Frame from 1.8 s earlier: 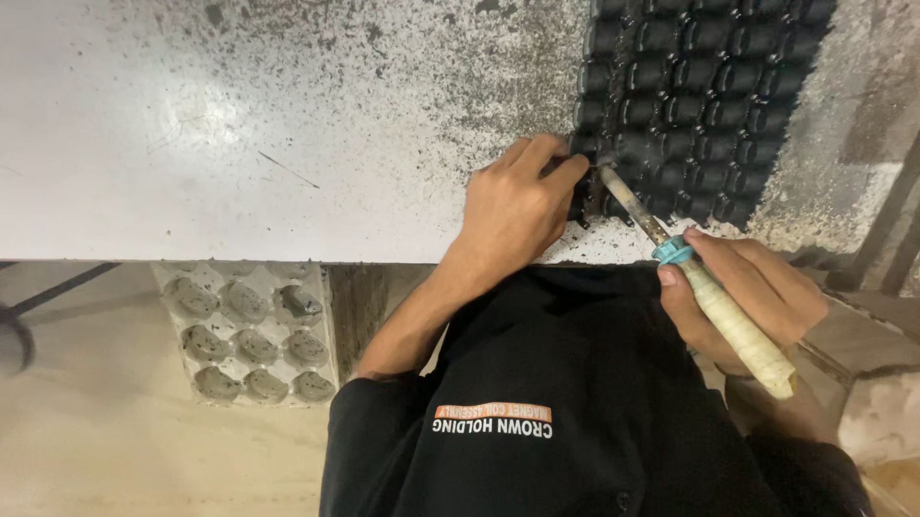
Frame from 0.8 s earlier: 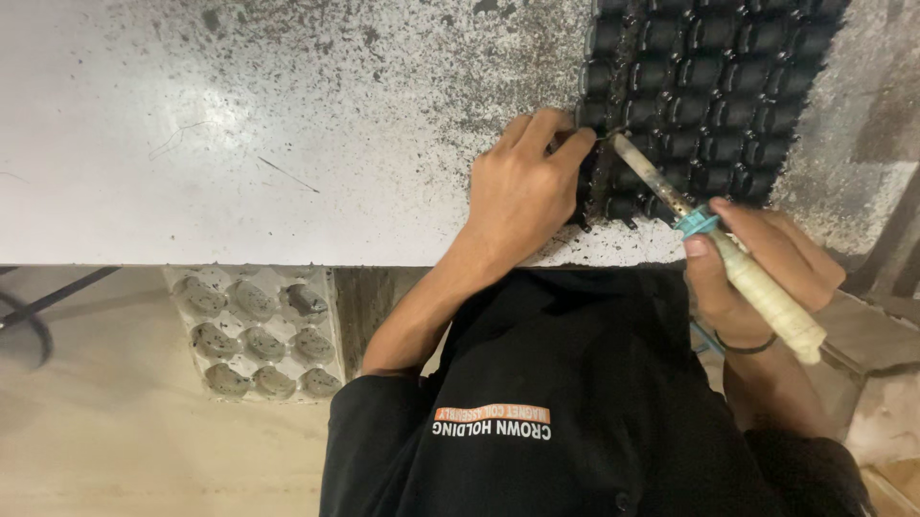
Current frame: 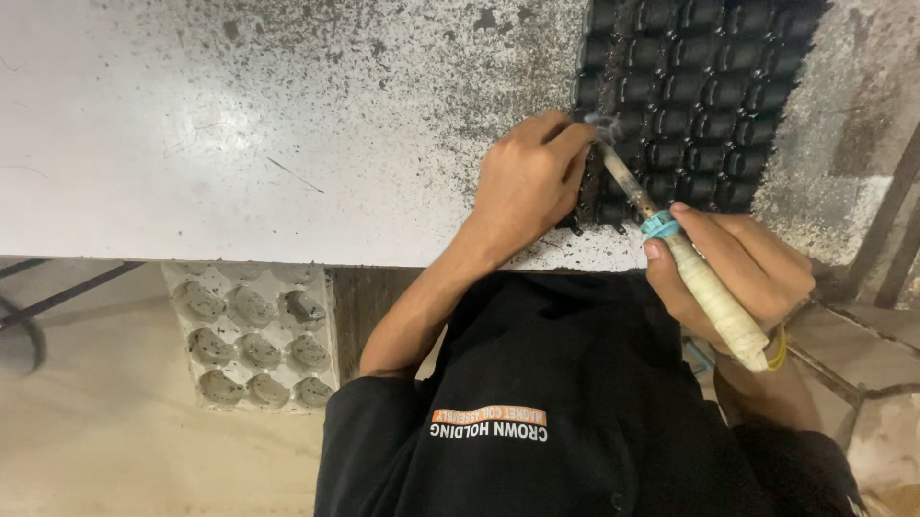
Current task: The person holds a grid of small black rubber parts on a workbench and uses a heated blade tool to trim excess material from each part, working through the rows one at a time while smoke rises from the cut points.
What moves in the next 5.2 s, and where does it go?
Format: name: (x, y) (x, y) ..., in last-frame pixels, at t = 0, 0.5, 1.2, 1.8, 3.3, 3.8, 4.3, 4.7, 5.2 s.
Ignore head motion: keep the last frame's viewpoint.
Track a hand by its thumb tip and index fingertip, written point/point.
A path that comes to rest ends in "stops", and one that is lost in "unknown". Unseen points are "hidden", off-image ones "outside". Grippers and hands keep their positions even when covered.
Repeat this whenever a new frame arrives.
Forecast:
soldering iron with teal collar: (670, 237) (716, 195) (678, 196) (737, 167) (751, 131) (737, 123) (710, 119) (772, 96) (754, 71)
thin solder wire: (595, 138) (602, 92) (598, 102) (598, 27) outside (610, 30) (616, 31) outside outside
left hand: (580, 150)/(591, 133) (555, 106)/(597, 68) (567, 125)/(585, 106) (548, 69)/(585, 27) (571, 29)/outside (585, 43)/(597, 29) (588, 50)/(601, 35) outside (572, 3)/outside
right hand: (650, 230)/(679, 201) (709, 196)/(727, 171) (663, 196)/(689, 166) (731, 165)/(741, 142) (742, 125)/(761, 102) (725, 121)/(751, 89) (688, 117)/(719, 88) (758, 93)/(781, 69) (741, 70)/(762, 42)

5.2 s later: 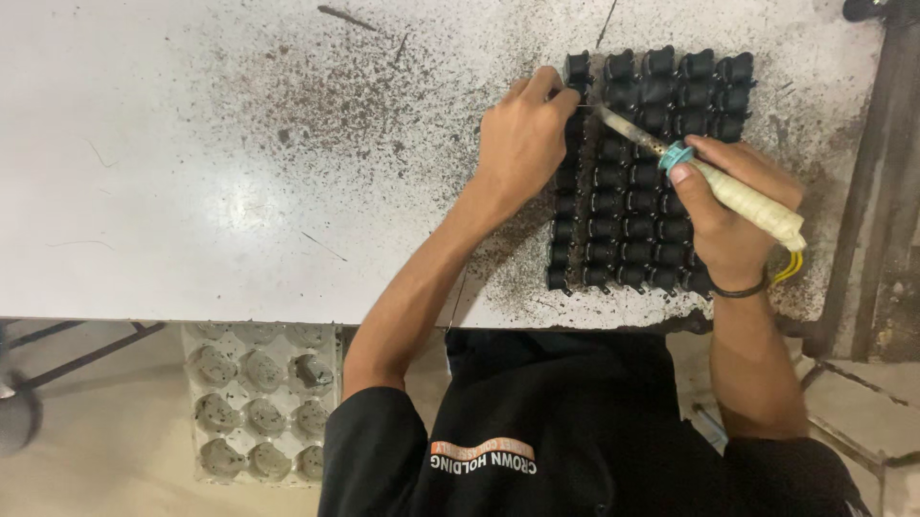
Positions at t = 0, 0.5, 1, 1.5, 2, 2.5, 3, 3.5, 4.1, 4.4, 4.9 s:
soldering iron with teal collar: (689, 165) (679, 161) (675, 160) (708, 137) (695, 126) (689, 124) (686, 124) outside outside outside outside
thin solder wire: (584, 105) (584, 106) (587, 105) (585, 90) (584, 75) (590, 77) (587, 73) (566, 59) (742, 395) (744, 406) (782, 415)
left hand: (550, 116)/(568, 102) (548, 126)/(566, 106) (564, 117)/(576, 105) outside (557, 85)/(573, 69) (570, 89)/(583, 76) (580, 76)/(583, 69) (554, 66)/(562, 53) (723, 387)/(742, 390) (729, 400)/(748, 402) (769, 410)/(787, 413)
right hand: (678, 165)/(691, 145) (666, 160)/(681, 142) (660, 158)/(674, 140) (694, 136)/(709, 117) (685, 129)/(701, 102) (679, 128)/(687, 107) (674, 124)/(687, 103) (903, 268)/outside outside outside (912, 426)/outside

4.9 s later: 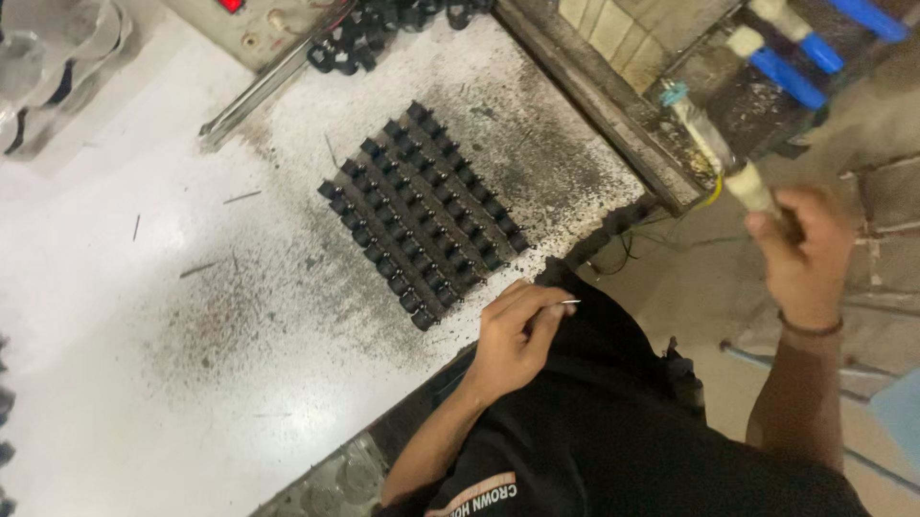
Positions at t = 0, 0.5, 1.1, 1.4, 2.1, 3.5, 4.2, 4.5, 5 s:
soldering iron with cream handle and green cord: (749, 187) (438, 231) (485, 314) (475, 319) (471, 322) (480, 294) (461, 301) (461, 296) (454, 310)
thin solder wire: (568, 303) (488, 247) (403, 323) (408, 322) (412, 322) (362, 332) (404, 304) stops
left hand: (557, 306)/(568, 299) (485, 255)/(493, 241) (398, 339)/(394, 324) (406, 331)/(401, 323) (407, 336)/(406, 319) (359, 347)/(346, 338) (397, 325)/(399, 303) (399, 321)/(394, 307) (395, 312)/(395, 304)
right hand: (751, 215)/(772, 208) (517, 323)/(507, 282) (516, 319)/(502, 298) (506, 326)/(493, 304) (506, 327)/(489, 311) (516, 294)/(501, 281) (498, 304)/(480, 289) (495, 306)/(480, 290) (489, 309)/(474, 293)

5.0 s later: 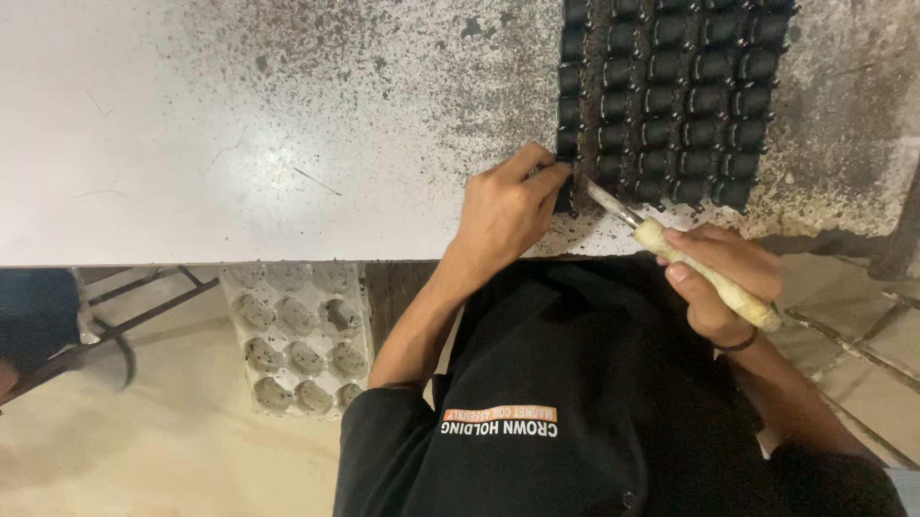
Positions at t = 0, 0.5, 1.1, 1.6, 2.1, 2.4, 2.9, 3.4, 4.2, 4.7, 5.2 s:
soldering iron with cream handle and green cord: (654, 237) (705, 219) (663, 205) (669, 202) (660, 204) (674, 201) (721, 184) (665, 172) (663, 176) (664, 173) (651, 177)
thin solder wire: (572, 171) (568, 167) (575, 138) (575, 135) (575, 140) (576, 134) (585, 141) (576, 107) stops
left hand: (559, 178)/(568, 170) (559, 177)/(566, 162) (555, 155)/(569, 139) (562, 143)/(571, 137) (563, 146)/(569, 136) (561, 146)/(571, 133) (550, 167)/(572, 135) (552, 126)/(569, 106) (562, 123)/(573, 107) stops
right hand: (683, 260)/(678, 228) (734, 250)/(732, 224) (693, 229)/(685, 202) (702, 229)/(695, 201) (698, 227)/(689, 199) (705, 229)/(695, 203) (753, 213)/(746, 184) (702, 198)/(695, 174) (696, 197)/(687, 177) (692, 199)/(687, 172) (672, 206)/(676, 178)

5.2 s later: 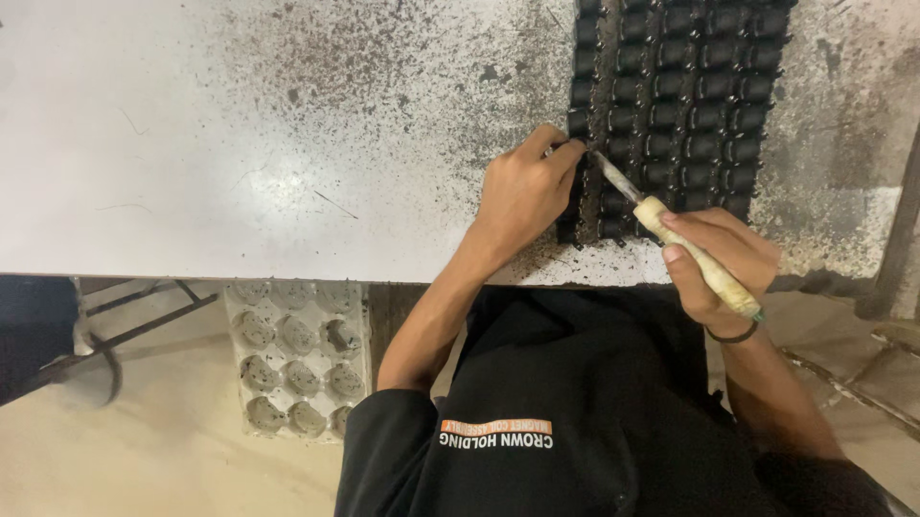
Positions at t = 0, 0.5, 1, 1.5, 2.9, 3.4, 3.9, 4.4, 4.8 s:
soldering iron with cream handle and green cord: (653, 214) (682, 184) (670, 172) (675, 170) (675, 142) (673, 142) (676, 144) (673, 142) (689, 112)
thin solder wire: (586, 148) (589, 110) (587, 117) (590, 121) (590, 88) (593, 87) (588, 86) (590, 75) outside
left hand: (570, 160)/(579, 147) (559, 142)/(569, 119) (574, 131)/(585, 115) (578, 136)/(584, 122) (559, 102)/(579, 83) (567, 103)/(585, 84) (572, 98)/(582, 88) (578, 92)/(581, 83) outside
right hand: (672, 241)/(675, 216) (720, 210)/(715, 184) (711, 191)/(694, 175) (722, 186)/(701, 172) (717, 161)/(705, 143) (712, 157)/(698, 145) (714, 159)/(704, 140) (713, 159)/(700, 145) (733, 129)/(717, 113)

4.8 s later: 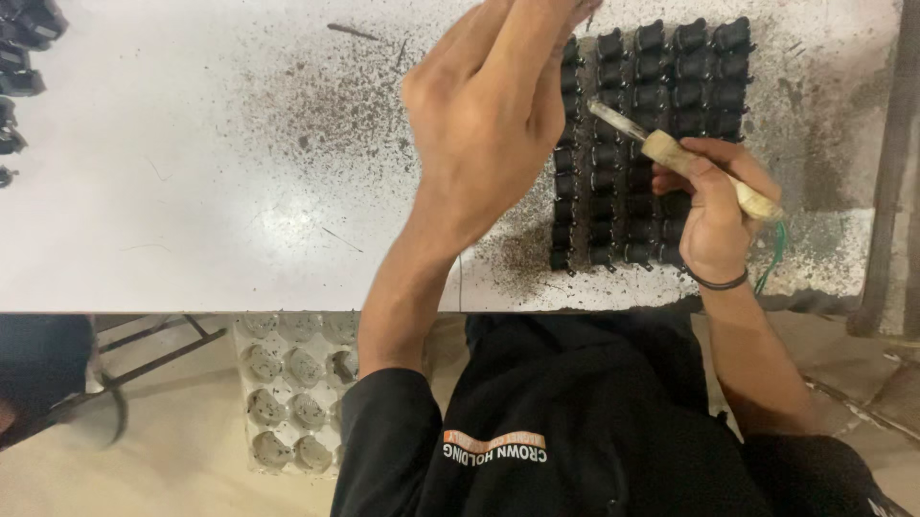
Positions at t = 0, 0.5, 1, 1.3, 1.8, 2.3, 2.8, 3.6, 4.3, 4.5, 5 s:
soldering iron with cream handle and green cord: (661, 148) (653, 147) (651, 149) (660, 145) (648, 149) (695, 122) (656, 119) (652, 120) (660, 115) (653, 119) (672, 77)
thin solder wire: (592, 14) (577, 100) (574, 99) (575, 100) (575, 94) (577, 83) (579, 71) (577, 71) (574, 69) (577, 63) hidden
left hand: (541, 52)/(572, 18) (554, 115)/(569, 98) (560, 109)/(564, 106) (564, 115)/(564, 110) (561, 112)/(566, 99) (556, 93)/(590, 59) (554, 88)/(570, 72) (565, 81)/(565, 80) (563, 77)/(570, 70) (567, 71)/(572, 62) outside
right hand: (702, 162)/(687, 148) (688, 163)/(677, 143) (689, 159)/(674, 144) (697, 160)/(685, 142) (689, 162)/(677, 144) (731, 138)/(719, 125) (694, 134)/(681, 115) (697, 135)/(680, 115) (701, 134)/(684, 114) (694, 136)/(678, 113) (719, 84)/(701, 65)

